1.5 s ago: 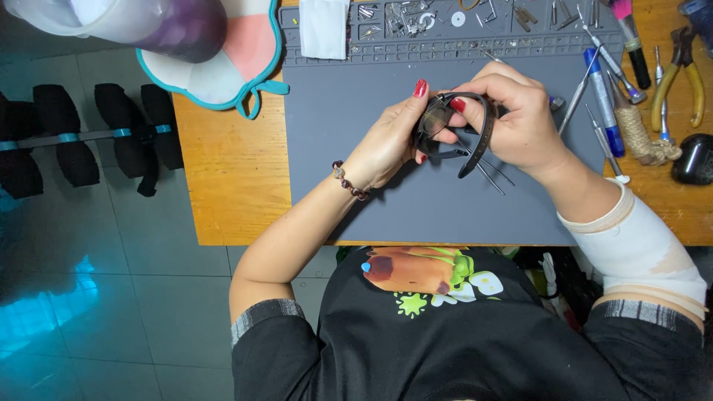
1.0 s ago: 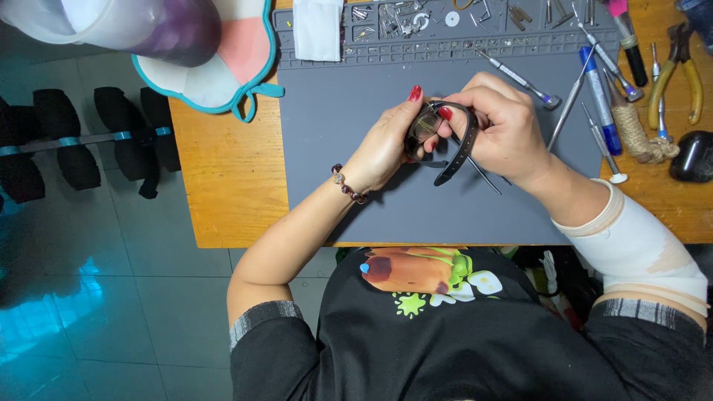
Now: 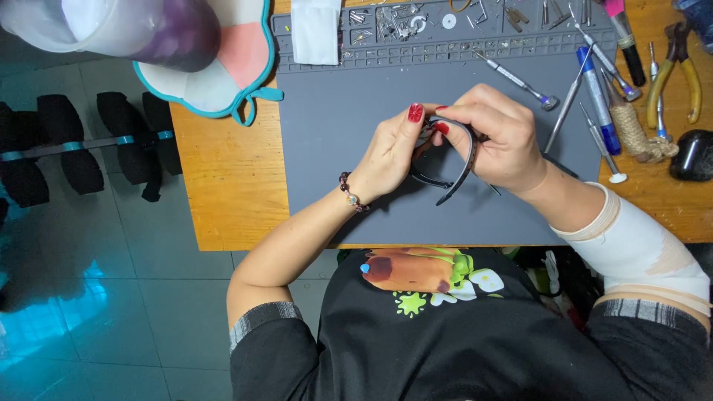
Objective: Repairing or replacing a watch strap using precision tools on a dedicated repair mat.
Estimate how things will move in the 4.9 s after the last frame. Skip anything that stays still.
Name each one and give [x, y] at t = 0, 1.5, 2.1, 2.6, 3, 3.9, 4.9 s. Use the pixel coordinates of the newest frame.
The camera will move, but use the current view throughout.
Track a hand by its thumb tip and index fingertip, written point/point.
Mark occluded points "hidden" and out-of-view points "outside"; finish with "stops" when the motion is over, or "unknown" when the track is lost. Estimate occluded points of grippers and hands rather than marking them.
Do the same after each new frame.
black wristwatch: [428, 136] [432, 130] [435, 128] [453, 120] [451, 132] [454, 120] [454, 111]
yellow rubber band: hidden hidden hidden [452, 117] [469, 116] [464, 99] [466, 86]
left hand: [415, 109]/[449, 115] [408, 98]/[436, 101] [433, 115]/[443, 111] [427, 155]/[452, 96] [437, 156]/[446, 101] [449, 140]/[464, 124] [445, 129]/[463, 130]
right hand: [441, 117]/[436, 114] [438, 130]/[444, 121] [443, 120]/[464, 84] [448, 134]/[448, 125] [449, 132]/[444, 127] [460, 112]/[461, 105] [462, 98]/[465, 108]

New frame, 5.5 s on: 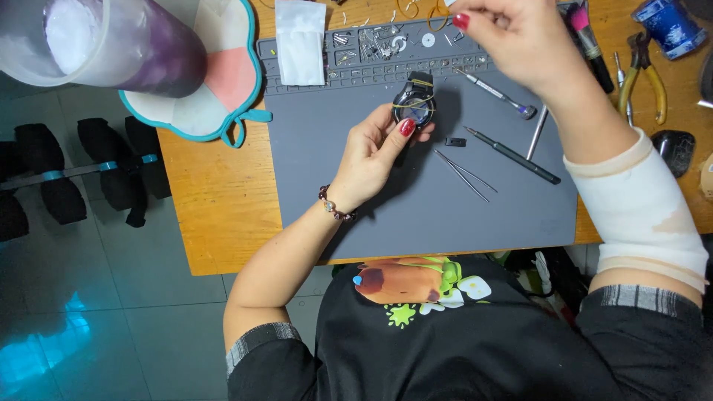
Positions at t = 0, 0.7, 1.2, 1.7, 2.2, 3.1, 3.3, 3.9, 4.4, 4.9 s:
black wristwatch: [414, 107] [409, 102] [424, 120] [435, 131] [430, 127] [424, 117] [432, 120] [442, 147] [424, 119] [402, 103]
yellow rubber band: [420, 82] [416, 77] [436, 96] [448, 111] [445, 104] [449, 106] [508, 58] [436, 146] [440, 144] [452, 120]
left hand: [409, 127]/[421, 115] [404, 123]/[417, 109] [415, 135]/[434, 122] [421, 148]/[444, 132] [419, 144]/[444, 121] [417, 132]/[435, 132] [421, 141]/[434, 119] [425, 155]/[424, 137] [409, 143]/[415, 117] [395, 115]/[401, 128]

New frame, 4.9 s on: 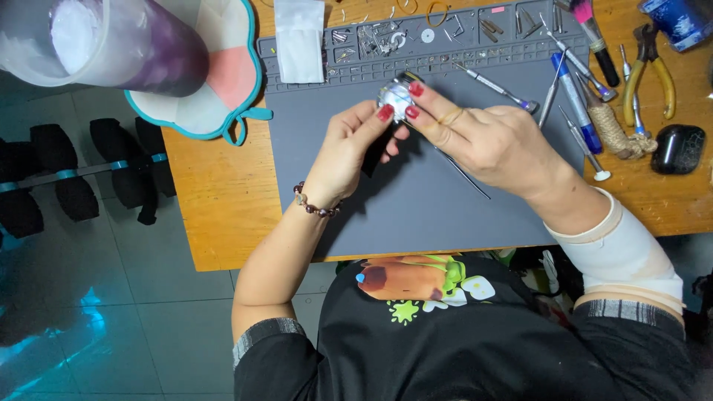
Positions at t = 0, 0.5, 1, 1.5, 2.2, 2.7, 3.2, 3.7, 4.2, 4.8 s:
black wristwatch: [398, 100] [439, 186] [441, 167] [439, 142] [389, 109] [419, 120] [421, 135] [417, 118] [413, 104] [426, 116]
yellow rubber band: [448, 117] [435, 163] [442, 159] [457, 131] [435, 113] [450, 107] [428, 135] [413, 122] [414, 110] [426, 118]
left hand: [390, 112]/[397, 126] [424, 186]/[435, 192] [426, 171]/[440, 175] [418, 157]/[436, 156] [384, 131]/[388, 100] [399, 125]/[407, 109] [403, 141]/[408, 126] [404, 131]/[403, 115] [412, 128]/[420, 105] [423, 139]/[432, 121]
right hand: [454, 120]/[413, 111] [436, 182]/[429, 165] [440, 205]/[430, 142] [459, 169]/[457, 142] [603, 58]/[484, 87] [582, 95]/[434, 90] [448, 185]/[411, 119] [405, 207]/[413, 145] [477, 100]/[468, 73] [434, 117]/[425, 104]

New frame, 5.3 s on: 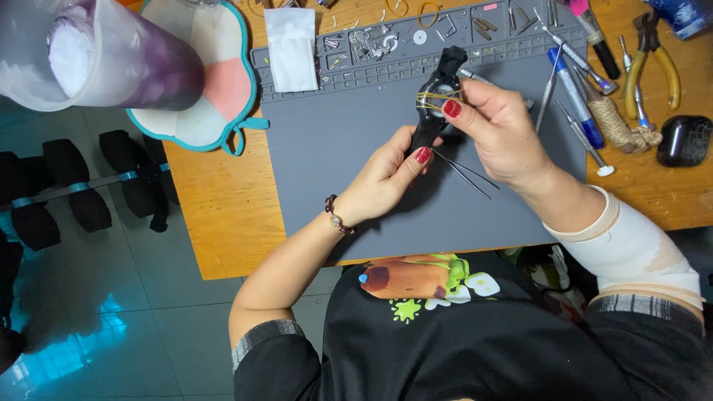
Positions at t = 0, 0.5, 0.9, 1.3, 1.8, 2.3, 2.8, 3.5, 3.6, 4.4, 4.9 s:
black wristwatch: [438, 102] [428, 116] [408, 110] [421, 204] [404, 169] [404, 174] [378, 137] [416, 175] [412, 171] [416, 162] [365, 145]
yellow rubber band: [438, 105] [428, 112] [410, 111] [420, 204] [403, 177] [404, 181] [381, 139] hidden hidden hidden hidden
yellow rubber band: [429, 14] [429, 14] [429, 14] [429, 14] [429, 14] [427, 5] [443, 87] [460, 149] [439, 160] [443, 162] [399, 146]
left hand: [423, 147]/[436, 148] [437, 161]/[449, 156] [427, 151]/[421, 134] [421, 177]/[451, 192] [414, 151]/[427, 150] [416, 154]/[434, 153] [379, 114]/[393, 99] [425, 181]/[424, 170] [423, 180]/[422, 170] [415, 170]/[425, 162] [368, 149]/[376, 144]
right hand: [446, 103]/[432, 96] [443, 108]/[431, 120] [433, 131]/[425, 122] [469, 183]/[454, 183] [457, 6]/[446, 7] [426, 9]/[419, 3] [443, 75]/[445, 69] [454, 170]/[461, 140] [442, 173]/[434, 147] [436, 164]/[439, 156] [433, 141]/[412, 157]

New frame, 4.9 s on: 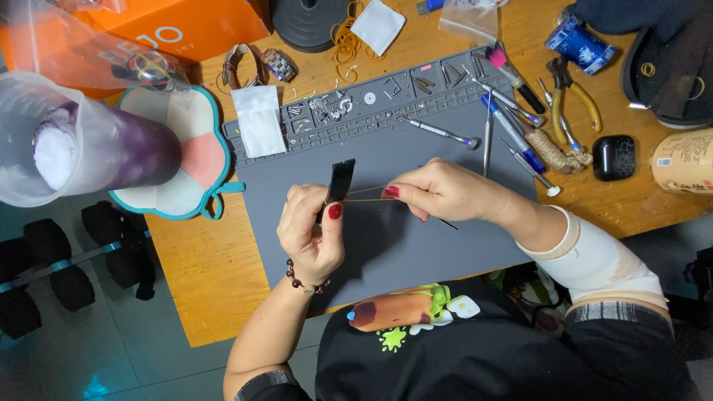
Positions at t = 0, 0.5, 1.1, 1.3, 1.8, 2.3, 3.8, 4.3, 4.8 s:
black wristwatch: [333, 200] [347, 201] [366, 199] [366, 198] [367, 197] [377, 204] [356, 246] [358, 215] [366, 195]
yellow rubber band: hidden [347, 206] hidden hidden hidden hidden [353, 245] hidden hidden
yellow rubber band: [365, 195] [388, 173] [383, 178] [381, 183] [381, 182] [388, 197] [373, 221] [363, 202] [364, 191]
left hand: [335, 204]/[342, 198] [342, 172]/[351, 175] [384, 198]/[372, 181] [387, 194]/[376, 182] [379, 194]/[381, 188] [389, 212]/[388, 195] [370, 220]/[397, 218] [370, 216]/[374, 215] [376, 199]/[374, 174]
right hand: [394, 187]/[379, 202] [392, 177]/[360, 172] [390, 181]/[381, 159] [388, 187]/[376, 167] [389, 190]/[383, 173] [403, 195]/[397, 192] [483, 154]/[389, 162] [497, 150]/[398, 141] [412, 253]/[378, 182]

